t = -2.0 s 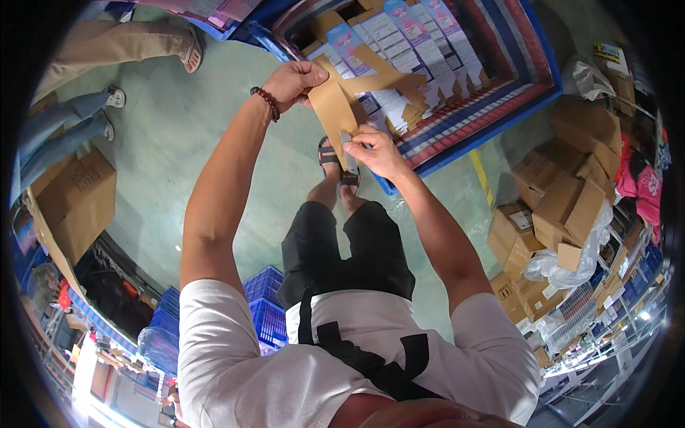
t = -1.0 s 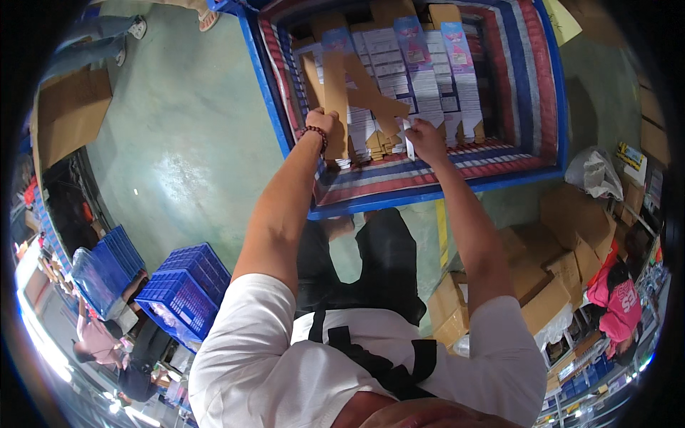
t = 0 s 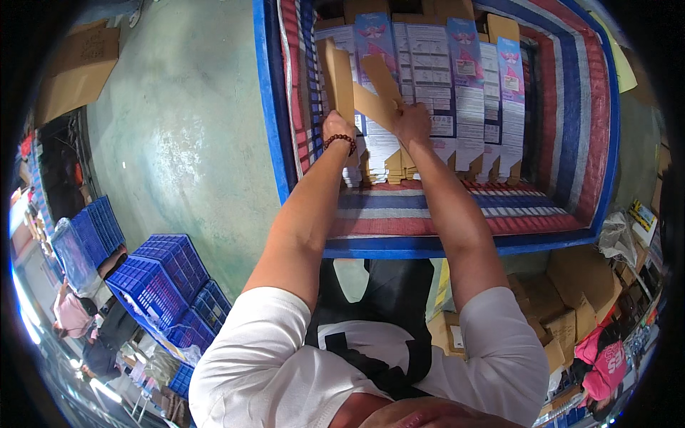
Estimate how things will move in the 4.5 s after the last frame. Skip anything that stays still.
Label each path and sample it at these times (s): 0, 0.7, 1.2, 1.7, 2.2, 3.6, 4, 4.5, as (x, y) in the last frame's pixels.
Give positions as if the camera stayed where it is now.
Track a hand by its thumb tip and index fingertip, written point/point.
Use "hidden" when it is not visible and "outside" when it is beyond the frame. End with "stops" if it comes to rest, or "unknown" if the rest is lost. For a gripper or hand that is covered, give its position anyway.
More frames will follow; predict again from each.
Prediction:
brown adhesive paper strip: (383, 83) (376, 110) (364, 113) (373, 131) (166, 280) (58, 272) (39, 239) (30, 207)
brown adhesive paper strip: (342, 91) (348, 100) (345, 90) (358, 117) (217, 264) (64, 270) (43, 236) (34, 204)
small metal blade: hidden (379, 132) (361, 111) (388, 141) (212, 250) hidden hidden hidden
left hand: (349, 122)/(339, 118) (363, 131)/(352, 128) (352, 116)/(342, 115) (365, 133)/(363, 133) (221, 278)/(235, 254) (64, 278)/(64, 274) (42, 241)/(42, 236) (31, 208)/(33, 202)
right hand: (395, 112)/(402, 108) (375, 124)/(378, 130) (359, 114)/(359, 121) (387, 126)/(383, 129) (205, 233)/(212, 235) unknown

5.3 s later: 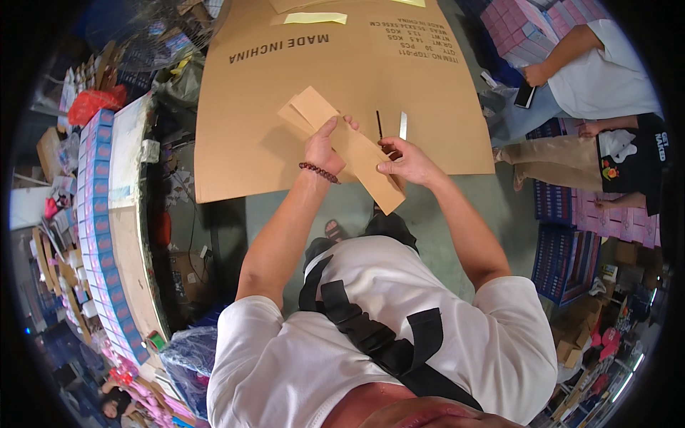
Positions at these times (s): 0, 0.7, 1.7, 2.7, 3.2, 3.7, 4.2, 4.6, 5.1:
brown adhesive paper strip: (351, 148) (410, 109) (539, 108) (580, 2) hidden outside outside outside outside
brown adhesive paper strip: (338, 148) (409, 91) (436, 76) (422, 84) (417, 96) outside outside (438, 5) (449, 16)
left hand: (332, 119)/(342, 114) (399, 82)/(405, 82) (386, 82)/(390, 82) (380, 104)/(359, 109) (367, 122)/(362, 130) (417, 4)/(413, 5) (443, 19)/(438, 21) (434, 24)/(434, 27) (450, 29)/(452, 34)
right hand: (379, 162)/(379, 146) (431, 120)/(429, 118) (544, 124)/(540, 123) (579, 8)/(577, 6) unknown

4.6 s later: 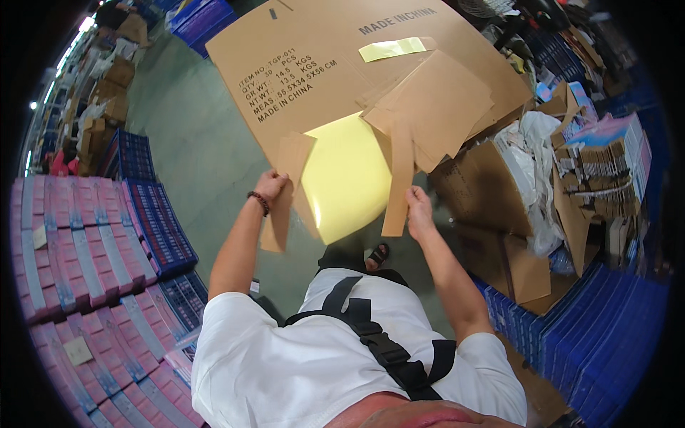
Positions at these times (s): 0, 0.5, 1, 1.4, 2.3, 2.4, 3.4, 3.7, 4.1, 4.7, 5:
brown adhesive paper strip: (400, 177) (410, 159) (429, 57) (397, 61) (348, 67) (341, 67) (319, 76) (332, 78) (336, 86) (382, 71) (405, 73)
brown adhesive paper strip: (285, 190) (261, 162) (324, 67) (334, 60) (322, 57) stops
left hand: (286, 174)/(286, 177) (260, 164)/(258, 165) (327, 83)/(326, 83) (363, 72)/(356, 74) (385, 65)/(384, 68) (385, 64)/(383, 68) (371, 68)/(371, 73) (374, 70)/(373, 74) (378, 72)/(376, 76) (394, 37)/(392, 46) (398, 36)/(399, 42)
right hand: (407, 189)/(402, 191) (438, 170)/(438, 171) (457, 80)/(451, 80) (429, 67)/(426, 68) (407, 63)/(402, 71) (404, 66)/(401, 74) (400, 68)/(399, 68) (393, 71)/(393, 70) (395, 70)/(396, 69) (405, 37)/(411, 37) (414, 37)/(420, 34)

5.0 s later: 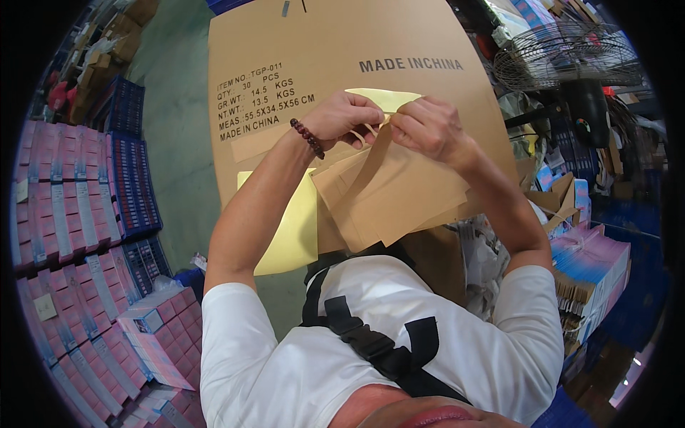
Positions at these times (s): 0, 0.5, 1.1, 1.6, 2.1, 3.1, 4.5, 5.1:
brown adhesive paper strip: (366, 171) (370, 92) (368, 19) (408, 44) (407, 58) (425, 67) (399, 59) (403, 65)
narrow yellow backing strip: hidden (327, 75) (216, 152) (340, 180) hidden hidden hidden hidden
left hand: (379, 115)/(378, 121) (298, 75)/(310, 66) (211, 103)/(214, 112) (354, 121)/(345, 134) (274, 181)/(264, 186) (355, 79)/(359, 82) (350, 58)/(344, 62) (356, 70)/(351, 74)
right hand: (398, 123)/(406, 125) (405, 101)/(406, 96) outside (491, 3)/(492, 5) (469, 16)/(468, 18) (484, 34)/(483, 36) (446, 56)/(450, 58) (451, 58)/(456, 60)

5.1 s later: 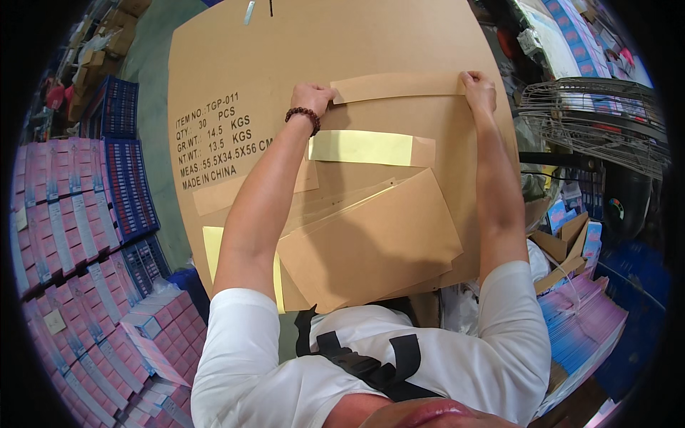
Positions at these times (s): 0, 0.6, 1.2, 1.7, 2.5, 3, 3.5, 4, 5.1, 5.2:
large yellow backing sheet: (230, 267) (230, 267) (230, 267) (230, 267) (230, 267) (230, 267) (230, 267) (242, 285) (245, 368) (246, 370)
left hand: (333, 93)/(328, 97) (331, 95)/(327, 98) (330, 95)/(325, 100) (217, 138)/(190, 133) (190, 200)/(180, 200) (187, 201)/(174, 199) (214, 286)/(205, 279) (239, 301)/(234, 290) (249, 375)/(252, 374) (249, 375)/(252, 374)
right hand: (463, 74)/(469, 75) (460, 73)/(465, 75) (456, 75)/(464, 72) (411, 86)/(429, 68) (346, 96)/(360, 77) (454, 138)/(461, 119) (316, 242)/(310, 221) (272, 291)/(255, 265) outside (162, 416)/(156, 418)

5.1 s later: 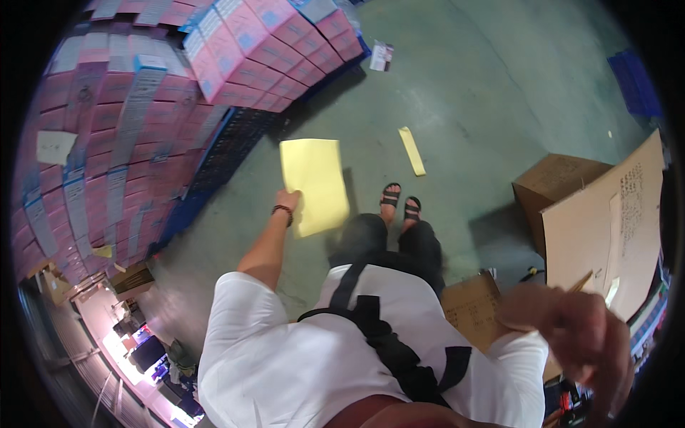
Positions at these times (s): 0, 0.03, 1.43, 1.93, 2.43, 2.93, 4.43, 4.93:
narrow yellow backing strip: (412, 151) (412, 151) (309, 155) hidden hidden hidden hidden hidden
large yellow backing sheet: (315, 185) (310, 187) (343, 144) (307, 195) (307, 168) (374, 70) outside outside
white card with handwriting: (381, 57) (381, 57) (381, 57) (381, 57) (380, 54) (347, 33) outside outside
left hand: (299, 192)/(297, 193) (297, 192)/(294, 193) (312, 155)/(313, 159) (270, 198)/(276, 198) (281, 173)/(280, 169) (344, 69)/(352, 73) outside outside

